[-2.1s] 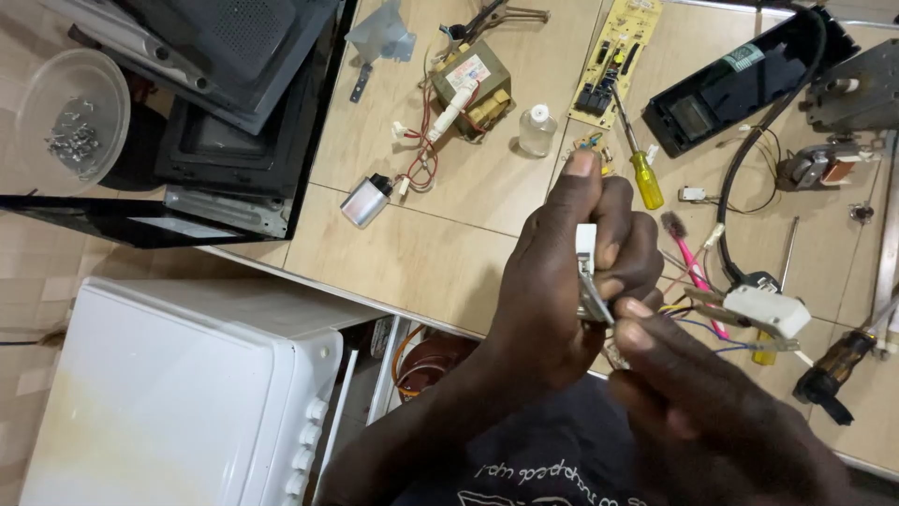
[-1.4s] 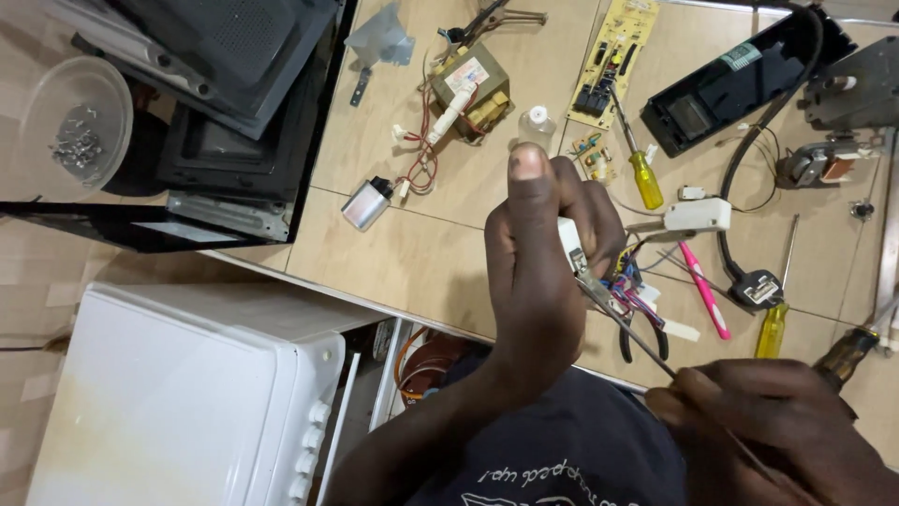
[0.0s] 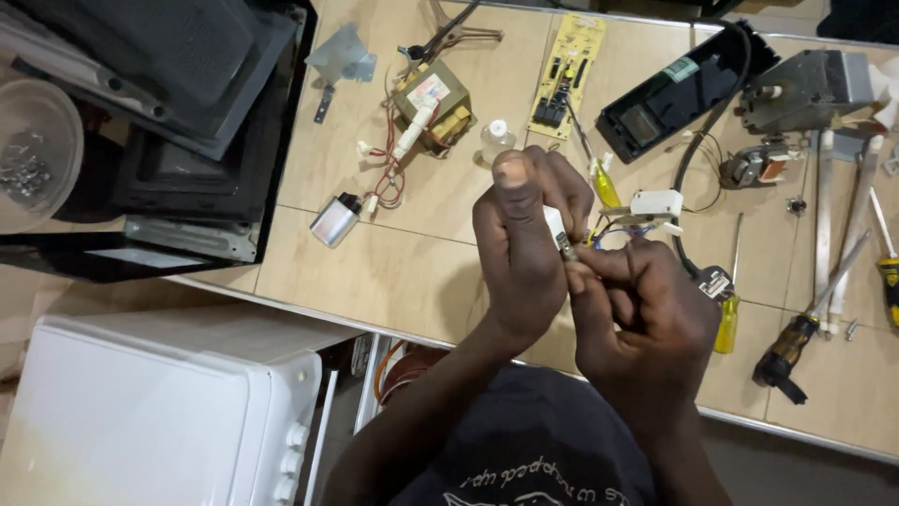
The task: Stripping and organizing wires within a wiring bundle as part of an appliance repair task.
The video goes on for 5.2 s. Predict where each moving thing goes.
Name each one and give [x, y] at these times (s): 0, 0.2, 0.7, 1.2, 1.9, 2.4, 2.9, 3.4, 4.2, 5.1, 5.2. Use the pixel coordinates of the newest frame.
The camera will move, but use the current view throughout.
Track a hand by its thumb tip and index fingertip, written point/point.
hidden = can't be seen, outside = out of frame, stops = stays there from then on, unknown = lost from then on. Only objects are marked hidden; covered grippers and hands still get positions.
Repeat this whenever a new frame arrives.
wire bundle with white switches and connectors: [583, 242] [562, 244] [541, 253] [541, 257] [551, 271] [544, 288] [552, 286] [553, 282] [566, 269] [551, 270] [552, 269]
thin metal pick tool: hidden hidden hidden hidden hidden hidden [570, 308] [576, 306] [566, 285] [553, 275] [551, 274]
left hand: [514, 161]/[566, 224] [474, 150]/[542, 193] [459, 120]/[532, 197] [448, 152]/[530, 216] [484, 142]/[542, 225] [463, 149]/[541, 234] [471, 151]/[545, 242] [488, 153]/[557, 249] [497, 156]/[560, 244] [491, 148]/[547, 240] [489, 147]/[545, 239]
right hand: [581, 263]/[587, 262] [574, 266]/[583, 274] [576, 264]/[590, 234] [554, 259]/[563, 251] [588, 279]/[583, 271] [621, 332]/[605, 281] [577, 326]/[571, 301] [588, 332]/[574, 298] [578, 306]/[571, 292] [566, 293]/[548, 309] [564, 294]/[543, 325]

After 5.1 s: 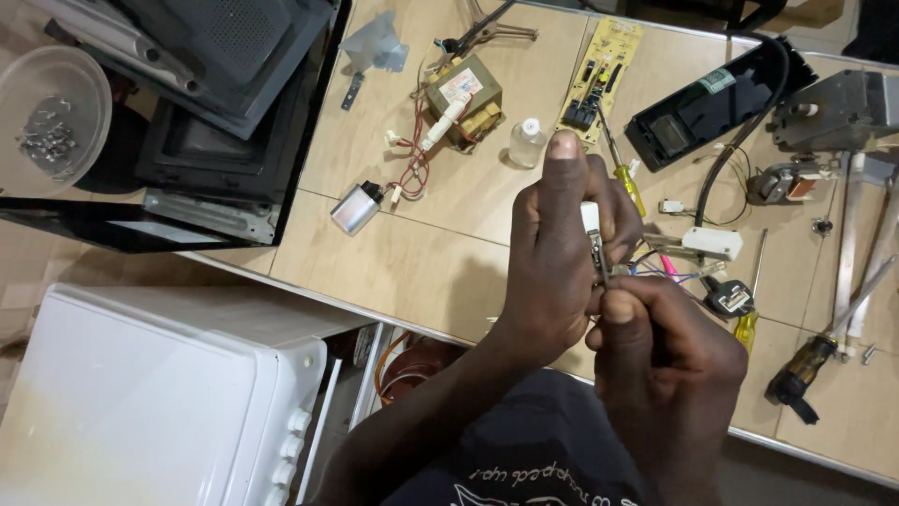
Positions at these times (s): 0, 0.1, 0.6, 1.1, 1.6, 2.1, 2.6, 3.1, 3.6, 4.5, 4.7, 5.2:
wire bundle with white switches and connectors: [615, 267] [616, 266] [618, 262] [625, 251] [622, 253] [620, 261] [617, 253] [620, 262] [616, 260] [606, 239] [611, 242] [634, 260]
thin metal pick tool: [604, 274] [603, 273] [620, 267] [614, 271] [613, 268] [606, 281] hidden hidden hidden hidden hidden [644, 259]
left hand: [567, 139]/[610, 237] [566, 137]/[609, 236] [587, 141]/[621, 237] [581, 135]/[622, 230] [578, 136]/[615, 231] [569, 151]/[611, 235] [569, 145]/[611, 217] [591, 152]/[620, 230] [569, 149]/[622, 222] [566, 140]/[608, 211] [578, 135]/[613, 213] [595, 119]/[622, 210]
right hand: [620, 293]/[594, 308] [618, 293]/[589, 323] [631, 279]/[618, 280] [626, 286]/[601, 316] [634, 279]/[607, 295] [617, 296]/[603, 321] [604, 266]/[625, 239] [626, 269]/[638, 293] [631, 268]/[630, 262] [613, 239]/[622, 247] [625, 239]/[629, 245] [701, 284]/[676, 223]

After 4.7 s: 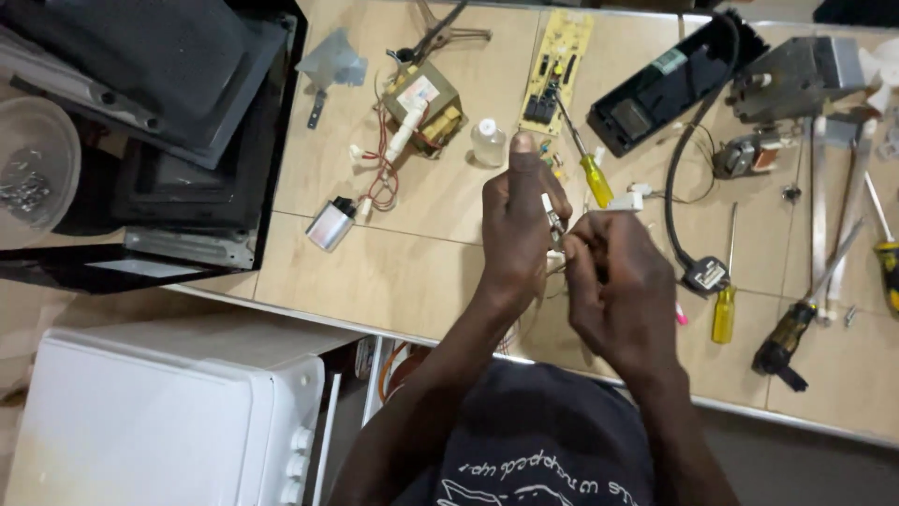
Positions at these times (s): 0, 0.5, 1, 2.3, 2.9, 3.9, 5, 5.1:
wire bundle with white switches and connectors: [559, 239] [571, 257] [559, 257] [569, 246] [562, 257] [578, 241] [565, 243] [563, 243]
thin metal pick tool: hidden [579, 255] [565, 269] [570, 264] [566, 277] [565, 267] [560, 258] [558, 259]
left hand: [513, 137]/[559, 210] [515, 123]/[557, 208] [508, 117]/[557, 213] [504, 129]/[565, 219] [501, 128]/[559, 220] [524, 141]/[562, 207] [507, 147]/[557, 220] [501, 147]/[555, 221]
right hand: [572, 235]/[578, 240] [630, 276]/[609, 217] [578, 285]/[576, 263] [583, 288]/[550, 288] [572, 298]/[546, 282] [563, 283]/[544, 258] [562, 273]/[555, 263] [560, 273]/[555, 266]

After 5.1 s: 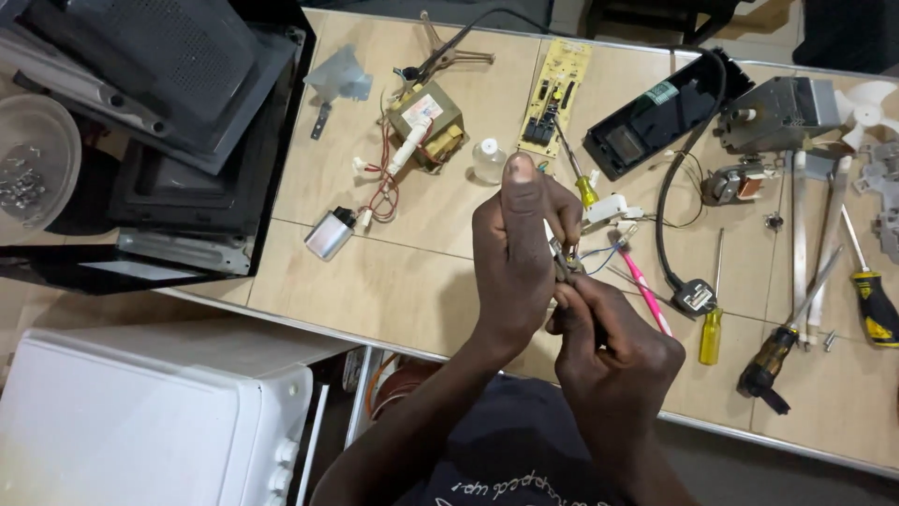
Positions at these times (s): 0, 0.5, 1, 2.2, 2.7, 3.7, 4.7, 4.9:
wire bundle with white switches and connectors: [573, 259] [573, 260] [568, 262] [554, 274] [563, 279] [570, 284] [564, 272] [568, 267]
thin metal pick tool: [565, 274] [567, 273] [562, 281] [584, 288] [559, 306] [560, 307] hidden hidden
left hand: [518, 166]/[566, 238] [519, 153]/[569, 234] [509, 151]/[559, 237] [502, 155]/[543, 239] [515, 153]/[551, 247] [503, 167]/[548, 253] [526, 156]/[567, 247] [528, 166]/[567, 244]
right hand: [566, 287]/[561, 281] [566, 286]/[563, 276] [570, 293]/[535, 338] [594, 309]/[561, 343] [573, 325]/[531, 346] [575, 327]/[549, 358] [573, 279]/[580, 267] [564, 283]/[574, 284]

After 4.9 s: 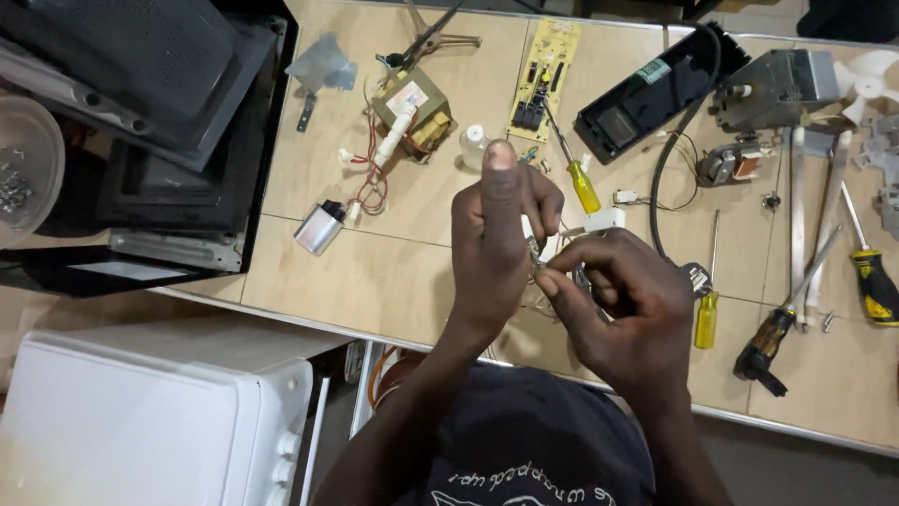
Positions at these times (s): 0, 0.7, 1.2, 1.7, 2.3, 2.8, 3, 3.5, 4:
wire bundle with white switches and connectors: [544, 256] [524, 253] [524, 257] [523, 257] [534, 258] [542, 267] [533, 257] stops
thin metal pick tool: hidden hidden [581, 243] [583, 246] [663, 218] hidden hidden hidden hidden
left hand: [496, 152]/[542, 232] [447, 148]/[508, 213] [465, 146]/[516, 222] [450, 148]/[499, 214] [477, 167]/[531, 229] [482, 173]/[525, 240] [490, 163]/[529, 245] [505, 168]/[530, 228] [516, 174]/[528, 229]
right hand: [542, 271]/[553, 272] [543, 271]/[544, 277] [538, 258]/[550, 240] [543, 257]/[546, 227] [638, 244]/[622, 215] [526, 275]/[544, 252] [531, 274]/[539, 259] [532, 259]/[534, 260] [535, 265]/[551, 264]

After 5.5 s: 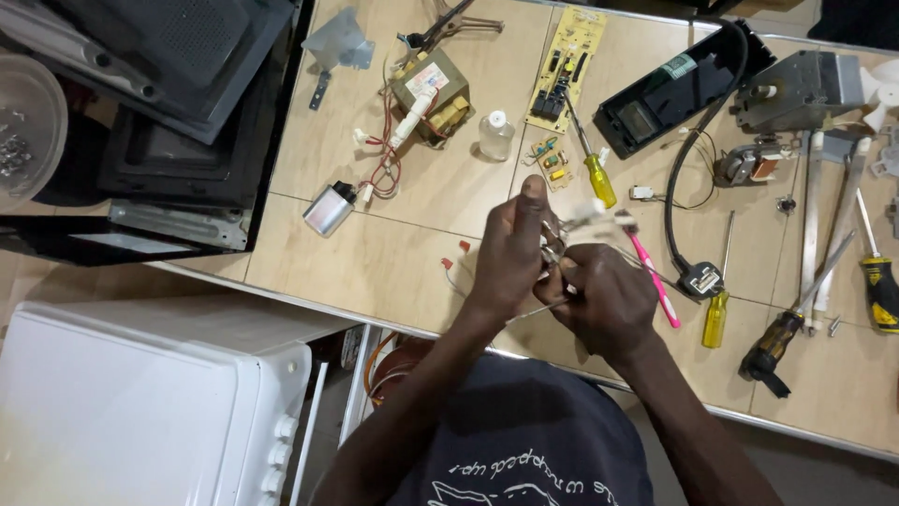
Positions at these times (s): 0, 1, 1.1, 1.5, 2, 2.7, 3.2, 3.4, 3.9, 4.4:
wire bundle with white switches and connectors: [551, 253] [536, 245] [538, 244] [535, 240] [531, 239] [527, 248] [532, 261] [530, 266] [536, 274] [519, 267]
thin metal pick tool: [541, 309] [572, 244] [575, 242] [572, 237] [568, 238] [540, 282] [544, 289] [547, 295] stops
left hand: [529, 177]/[557, 236] [480, 189]/[524, 242] [486, 184]/[524, 242] [505, 177]/[532, 246] [482, 178]/[523, 243] [467, 175]/[522, 241] [480, 193]/[531, 251] [479, 198]/[532, 256] [491, 204]/[538, 258] [460, 201]/[514, 250]
right hand: [560, 261]/[570, 282] [554, 245]/[542, 272] [552, 245]/[541, 271] [544, 245]/[539, 268] [545, 244]/[536, 272] [551, 299]/[545, 285] [552, 304]/[545, 292] [556, 308]/[546, 300] [548, 311]/[540, 298] [551, 314]/[536, 299]

